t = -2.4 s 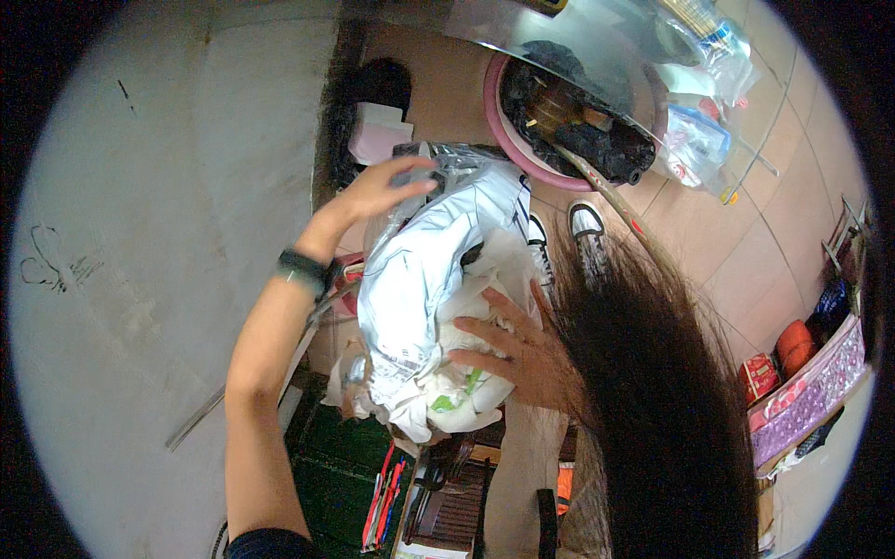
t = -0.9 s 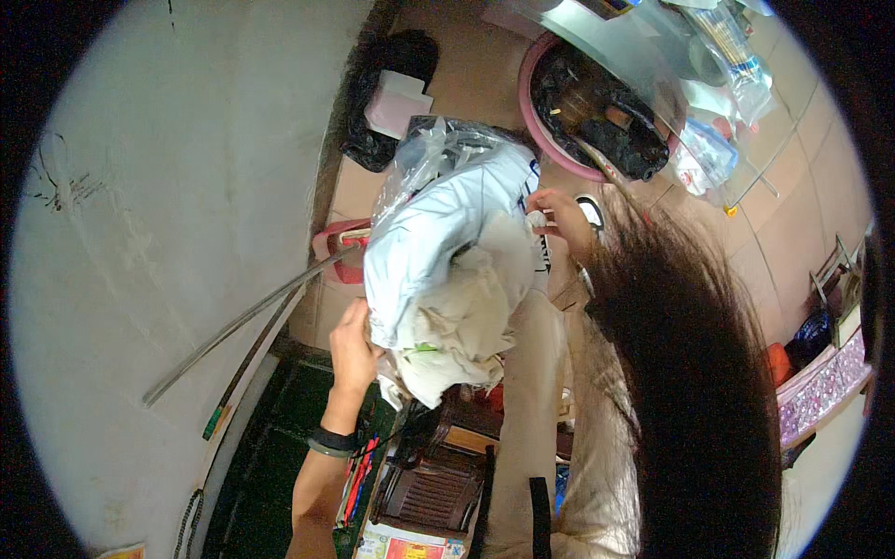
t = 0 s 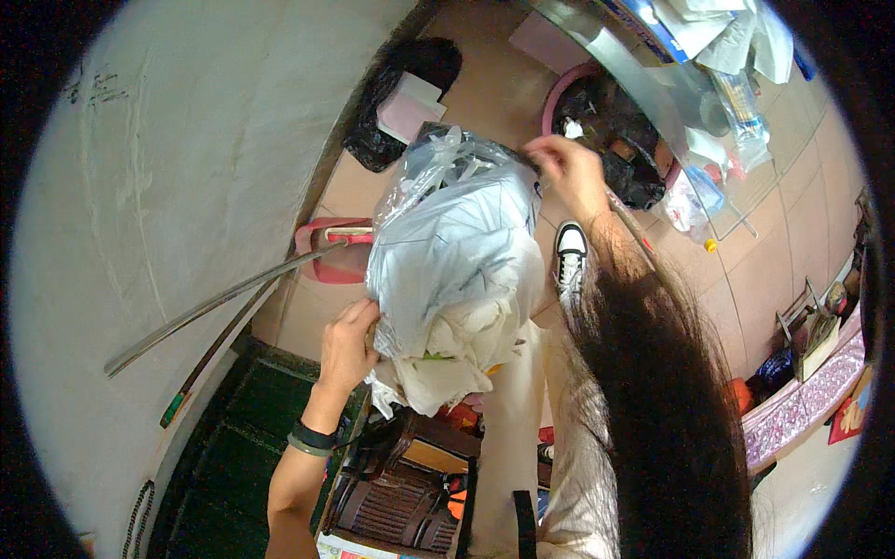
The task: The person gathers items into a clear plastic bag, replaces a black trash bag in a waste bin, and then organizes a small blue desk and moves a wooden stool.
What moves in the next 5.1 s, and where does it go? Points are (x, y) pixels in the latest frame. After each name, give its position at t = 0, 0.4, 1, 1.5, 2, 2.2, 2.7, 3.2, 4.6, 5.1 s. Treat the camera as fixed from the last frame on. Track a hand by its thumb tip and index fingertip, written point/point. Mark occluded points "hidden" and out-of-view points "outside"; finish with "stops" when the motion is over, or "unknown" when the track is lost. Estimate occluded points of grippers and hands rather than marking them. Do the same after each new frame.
clear plastic bag stuffed with white trash: (450, 266) (440, 262) (412, 276) (405, 276) (428, 284) (433, 283) (438, 270) (438, 276) (441, 262) (444, 267)
left hand: (366, 336)/(375, 311) (360, 342)/(361, 317) (319, 345)/(305, 328) (317, 350)/(305, 327) (335, 376)/(336, 343) (345, 382)/(344, 350) (353, 380)/(353, 344) (368, 400)/(366, 359) (344, 332)/(313, 300) (357, 329)/(324, 304)
right hand: (540, 157)/(537, 148) (480, 161)/(491, 149) (536, 164)/(537, 168) (483, 210)/(497, 208) (525, 163)/(528, 156) (522, 159)/(523, 131) (503, 123)/(490, 95) (551, 201)/(548, 178) (583, 237)/(564, 236) (572, 270)/(558, 275)

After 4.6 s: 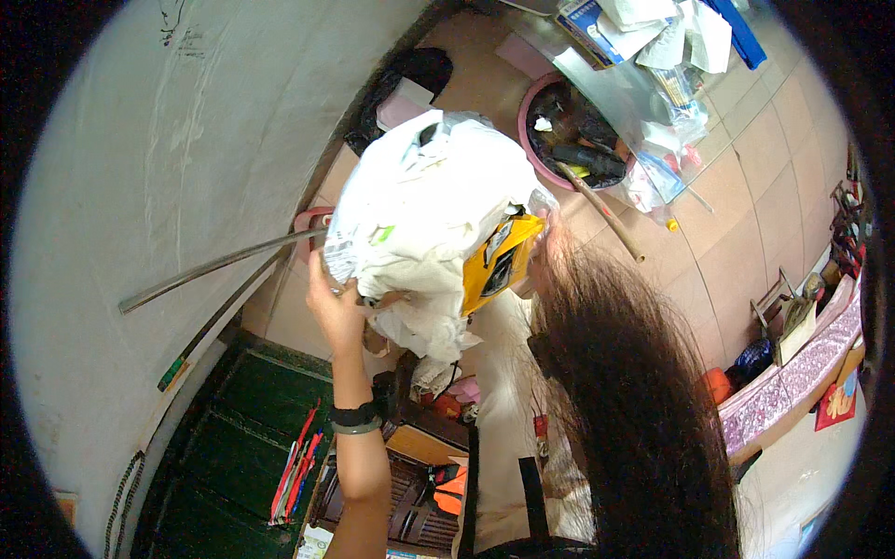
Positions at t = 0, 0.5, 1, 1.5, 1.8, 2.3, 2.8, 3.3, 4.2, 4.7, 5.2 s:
clear plastic bag stuffed with white trash: (431, 224) (433, 226) (418, 230) (436, 216) (422, 225) (453, 223) (444, 227) (480, 201) (398, 334) (415, 322) (399, 328)
left hand: (347, 278)/(324, 247) (359, 274)/(333, 250) (342, 295)/(304, 270) (383, 300)/(364, 272) (384, 310)/(362, 282) (424, 278)/(391, 266) (471, 263)/(408, 254) (419, 251)/(412, 259) (336, 359)/(342, 350) (347, 359)/(368, 364) (334, 368)/(357, 373)
right hand: (551, 210)/(535, 211) (542, 236)/(530, 242) (564, 236)/(554, 240) (536, 135)/(544, 137) (483, 121)/(501, 150) (511, 267)/(525, 263) (523, 217)/(536, 199) (529, 204)/(547, 208) (537, 291)/(570, 317) (535, 270)/(561, 283) (428, 211)/(435, 201)

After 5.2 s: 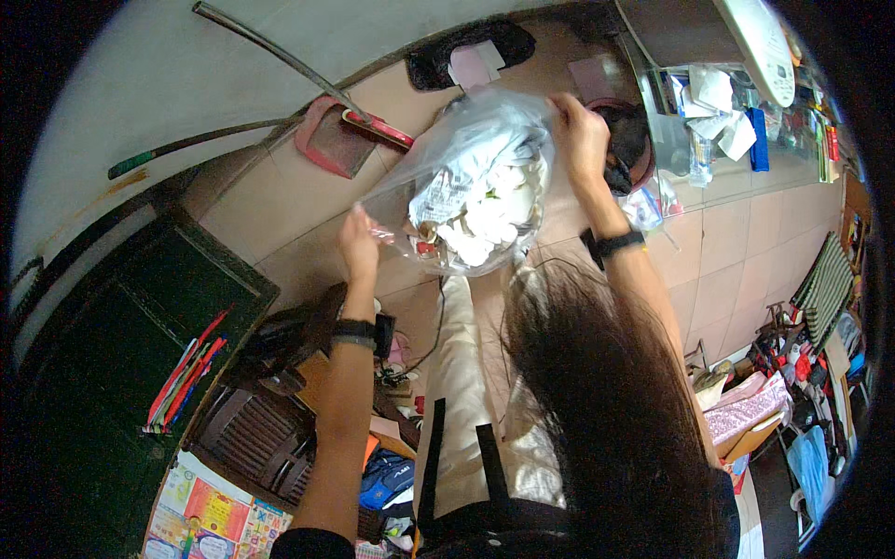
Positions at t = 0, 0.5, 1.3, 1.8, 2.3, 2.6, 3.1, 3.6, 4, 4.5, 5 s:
clear plastic bag stuffed with white trash: (473, 182) (479, 169) (471, 180) (438, 173) (444, 168) (467, 168) (476, 181) (445, 192) (472, 201) (483, 221) (446, 242)
left hand: (361, 205)/(377, 223) (380, 164)/(395, 186) (388, 174)/(389, 187) (360, 219)/(377, 234) (394, 201)/(403, 217) (397, 220)/(401, 235) (346, 250)/(362, 269) (338, 248)/(353, 270) (366, 247)/(374, 260) (375, 287)/(377, 299) (310, 279)/(323, 300)
right hand: (561, 112)/(565, 111) (565, 101)/(574, 79) (518, 151)/(475, 129) (503, 124)/(470, 97) (466, 165)/(450, 111) (557, 170)/(582, 124) (633, 179)/(635, 185) (600, 177)/(606, 196) (601, 196)/(604, 211) (601, 255)/(600, 268) (596, 284)/(594, 299)

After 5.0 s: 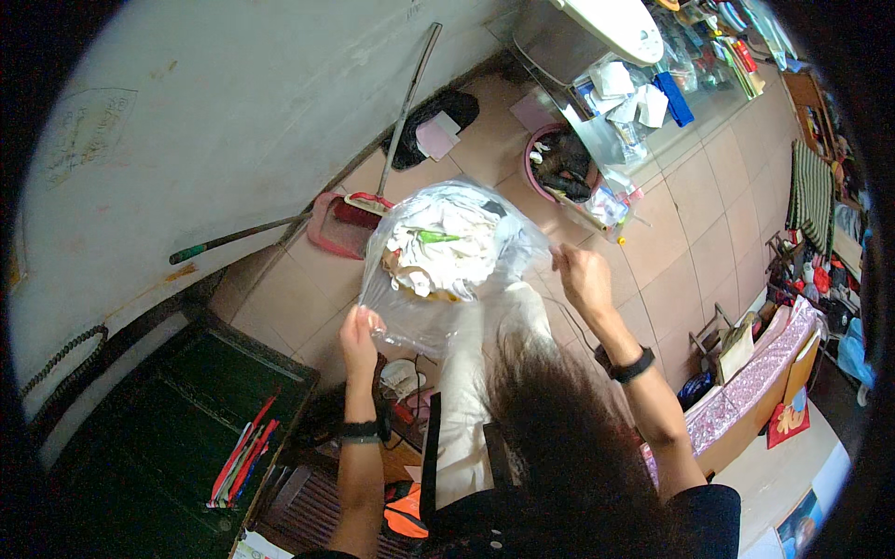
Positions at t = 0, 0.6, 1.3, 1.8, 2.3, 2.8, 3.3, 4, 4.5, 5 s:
clear plastic bag stuffed with white trash: (447, 254) (465, 269) (450, 237) (461, 229) (454, 237) (456, 233) (448, 205) (424, 162) (421, 162) (415, 156)
crumpled white tissue: (537, 154) (537, 154) (532, 159) (563, 153) hidden hidden hidden hidden hidden hidden
black rolled bundle: (564, 184) (564, 184) (564, 184) (564, 184) (564, 184) (564, 184) (564, 184) (569, 191) (568, 182) (469, 89)
left hand: (359, 308)/(370, 324) (354, 315)/(365, 336) (369, 296)/(381, 313) (378, 290)/(388, 308) (373, 289)/(379, 309) (354, 300)/(359, 319) (343, 255)/(353, 274) (333, 220)/(345, 241) (344, 223)/(357, 241) (339, 215)/(361, 232)
right hand: (558, 249)/(564, 263) (578, 246)/(576, 266) (541, 161)/(542, 151) (549, 150)/(557, 153) (554, 218)/(550, 187) (532, 249)/(532, 254) (519, 184)/(520, 199) (580, 193)/(584, 187) (574, 203)/(582, 194) (508, 90)/(497, 76)

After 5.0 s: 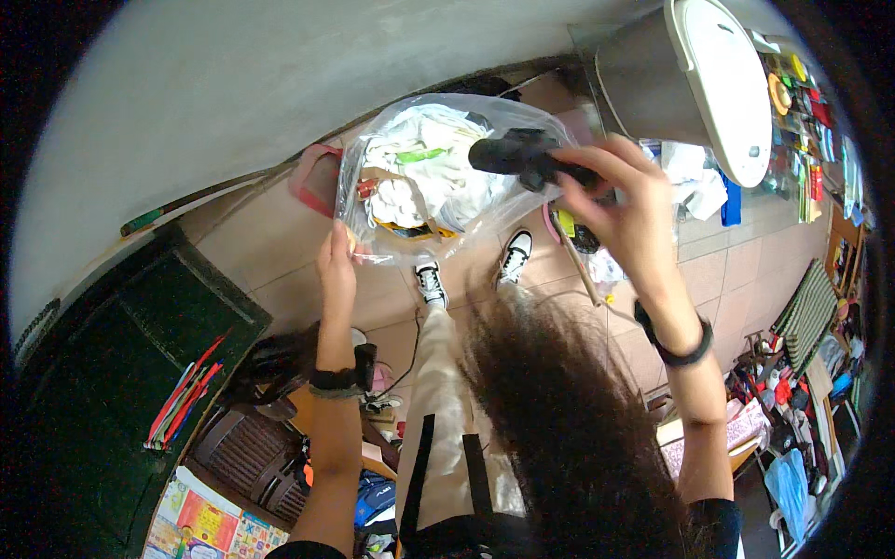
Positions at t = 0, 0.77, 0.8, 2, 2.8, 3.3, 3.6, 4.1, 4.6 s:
clear plastic bag stuffed with white trash: (436, 175) (436, 168) (437, 168) (443, 161) (422, 161) (420, 156) (406, 145) stops
black trash bag: (579, 231) (579, 231) (579, 231) (579, 231) (579, 231) (579, 231) (579, 231) (567, 203) (566, 209)
black rolled bundle: (529, 158) (500, 166) (500, 167) (495, 166) hidden hidden hidden (493, 155) (493, 155)
long brown cardboard tube: (576, 260) (575, 249) (579, 251) (524, 148) (507, 110) (503, 128) (503, 116) (488, 107) (488, 107)
left hand: (334, 222)/(354, 243) (334, 222)/(350, 243) (338, 220)/(353, 242) (359, 232)/(359, 251) (333, 199)/(345, 212) (316, 170)/(328, 179) (303, 170)/(314, 179) (300, 169)/(320, 166) (461, 204)/(458, 200)
right hand: (573, 180)/(569, 157) (584, 277)/(590, 266) (590, 275)/(595, 266) (535, 135)/(545, 130) (566, 114)/(565, 127) (567, 125)/(560, 130) (528, 163)/(540, 145) (566, 242)/(595, 232) (588, 256)/(597, 262)

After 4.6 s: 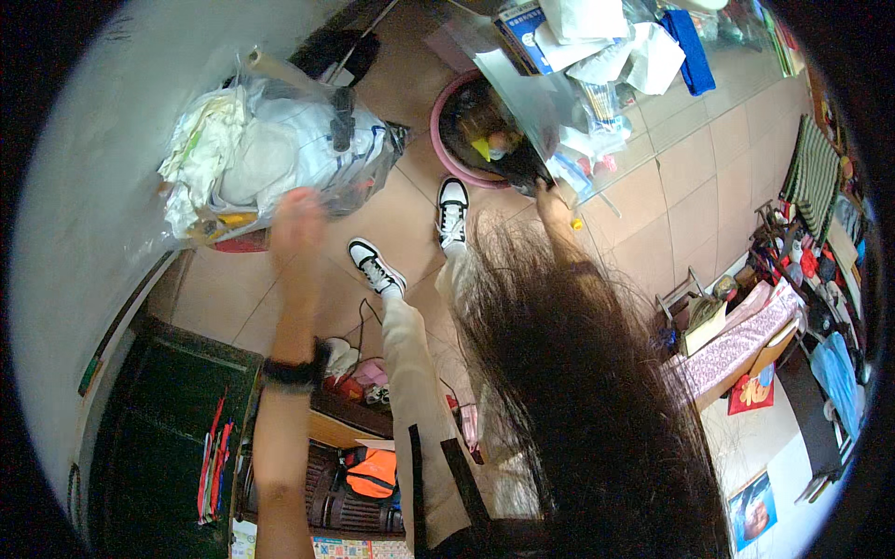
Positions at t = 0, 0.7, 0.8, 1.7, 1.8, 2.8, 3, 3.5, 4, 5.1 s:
clear plastic bag stuffed with white trash: (266, 161) (266, 161) (266, 161) (266, 161) (266, 161) (266, 161) (266, 161) (266, 161) (272, 136) (230, 199)
black trash bag: (487, 133) (502, 152) (496, 146) (483, 176) (497, 173) (492, 244) (493, 218) (478, 194) outside (167, 148)
left hand: (305, 200)/(310, 193) (471, 111)/(474, 108) (479, 110)/(481, 105) (486, 213)/(487, 211) (485, 213)/(484, 210) (521, 345)/(529, 338) (377, 334)/(381, 323) (240, 190)/(190, 161) (282, 192)/(277, 173) (247, 255)/(247, 244)
right hand: (534, 180)/(550, 182) (536, 202)/(544, 203) (529, 202)/(540, 194) (491, 218)/(494, 213) (479, 221)/(481, 216) (530, 252)/(517, 245) (556, 259)/(543, 251) (619, 254)/(597, 234) unknown

